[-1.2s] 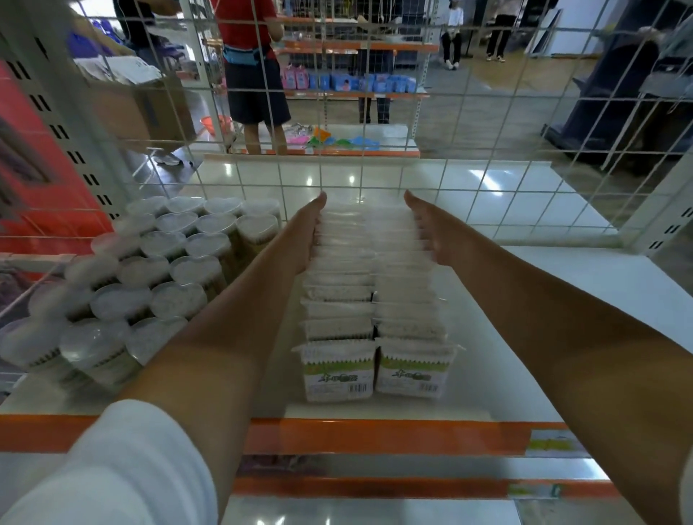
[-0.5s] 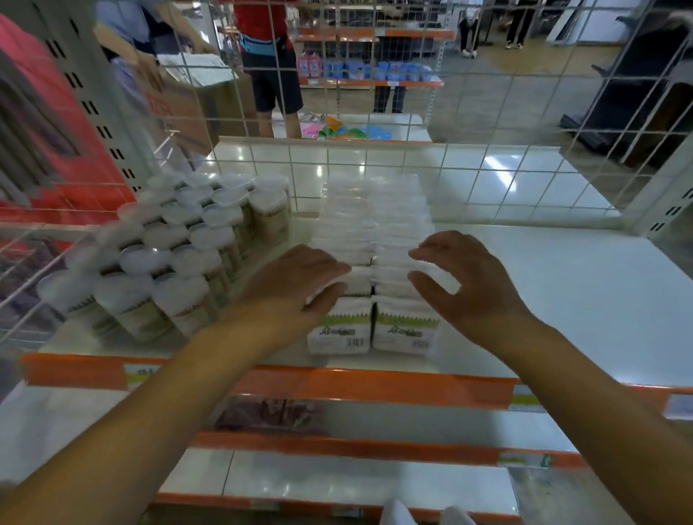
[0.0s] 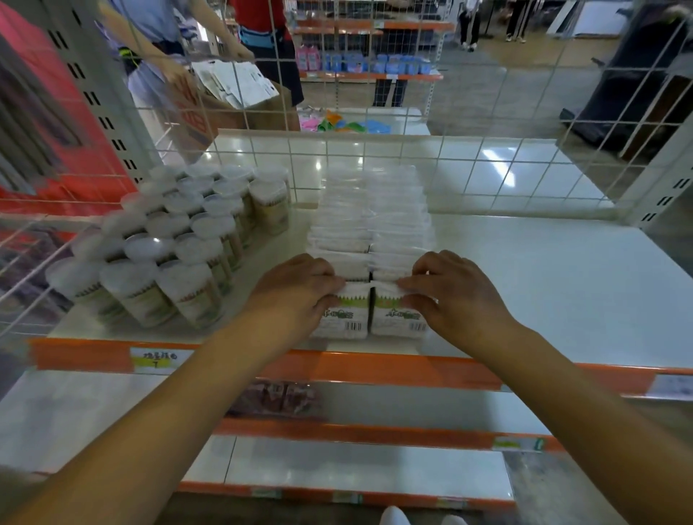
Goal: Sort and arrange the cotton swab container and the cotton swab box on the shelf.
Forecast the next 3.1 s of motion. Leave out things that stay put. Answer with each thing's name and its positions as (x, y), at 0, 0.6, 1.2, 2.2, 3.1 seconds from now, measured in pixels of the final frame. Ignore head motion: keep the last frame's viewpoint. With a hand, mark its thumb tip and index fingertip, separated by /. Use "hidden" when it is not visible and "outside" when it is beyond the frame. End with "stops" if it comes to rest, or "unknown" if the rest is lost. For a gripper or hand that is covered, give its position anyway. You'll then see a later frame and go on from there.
left hand: (330, 305)/(335, 295) (338, 289)/(343, 284) (335, 284)/(338, 286) (336, 284)/(342, 277) (339, 308)/(355, 277)
right hand: (404, 293)/(403, 287) (402, 285)/(398, 288) (400, 288)/(394, 281) (401, 283)/(397, 271) (388, 311)/(381, 280)

